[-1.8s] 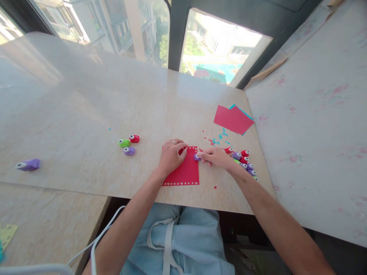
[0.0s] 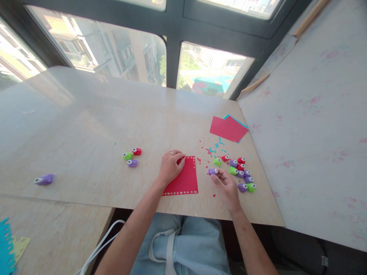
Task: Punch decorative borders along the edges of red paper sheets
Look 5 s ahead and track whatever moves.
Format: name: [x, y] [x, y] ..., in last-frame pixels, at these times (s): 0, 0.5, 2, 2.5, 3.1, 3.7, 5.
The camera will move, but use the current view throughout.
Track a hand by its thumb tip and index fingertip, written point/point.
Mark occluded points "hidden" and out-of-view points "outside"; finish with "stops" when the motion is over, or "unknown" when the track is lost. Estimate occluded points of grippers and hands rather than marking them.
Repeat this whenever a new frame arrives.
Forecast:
purple craft punch: [213, 172] [193, 169] [144, 160] [141, 159] stops
right hand: [213, 175]/[213, 172] [197, 168]/[192, 172] [141, 159]/[142, 159] [145, 158]/[143, 158] [142, 179]/[138, 178] [204, 185]/[201, 183] [214, 165]/[213, 159]

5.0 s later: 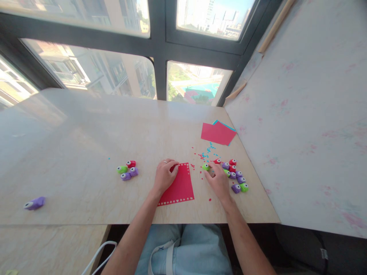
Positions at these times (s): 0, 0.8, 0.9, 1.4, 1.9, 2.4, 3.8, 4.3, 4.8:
green craft punch: [206, 167] [194, 174] [194, 175] [193, 174] [192, 175] stops
right hand: [207, 170]/[206, 164] [197, 177]/[193, 172] [197, 176]/[193, 172] [195, 177]/[192, 170] [193, 177]/[189, 171] [193, 181]/[189, 172] [188, 175]/[191, 175] [189, 179]/[191, 173] [188, 179]/[191, 173]

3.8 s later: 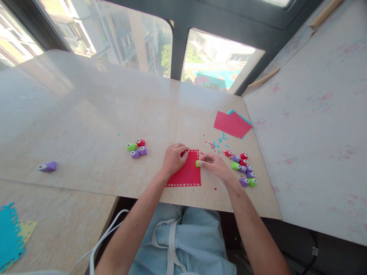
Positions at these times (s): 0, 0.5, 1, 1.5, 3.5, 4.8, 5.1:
green craft punch: [198, 163] [198, 163] [198, 163] [199, 164] [147, 171] [139, 160] [139, 160]
red paper sheet with punched border: [187, 170] [186, 171] [187, 171] [187, 171] hidden [177, 176] [185, 170]
right hand: [197, 162]/[200, 162] [196, 166]/[199, 161] [195, 165]/[199, 160] [202, 160]/[204, 158] [147, 175]/[142, 168] [181, 162]/[178, 157] [234, 157]/[233, 150]

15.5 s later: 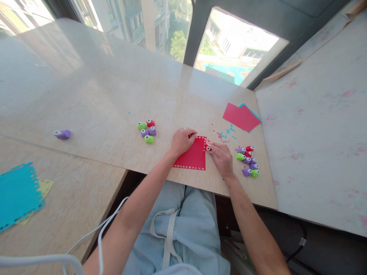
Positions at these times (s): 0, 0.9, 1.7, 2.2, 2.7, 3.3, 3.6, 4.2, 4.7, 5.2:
left hand: [194, 135]/[197, 134] [194, 135]/[197, 135] [194, 135]/[197, 134] [193, 135]/[196, 135] [194, 135]/[196, 134] [197, 134]/[197, 133] [198, 133]/[197, 132] [199, 131]/[198, 131] stops

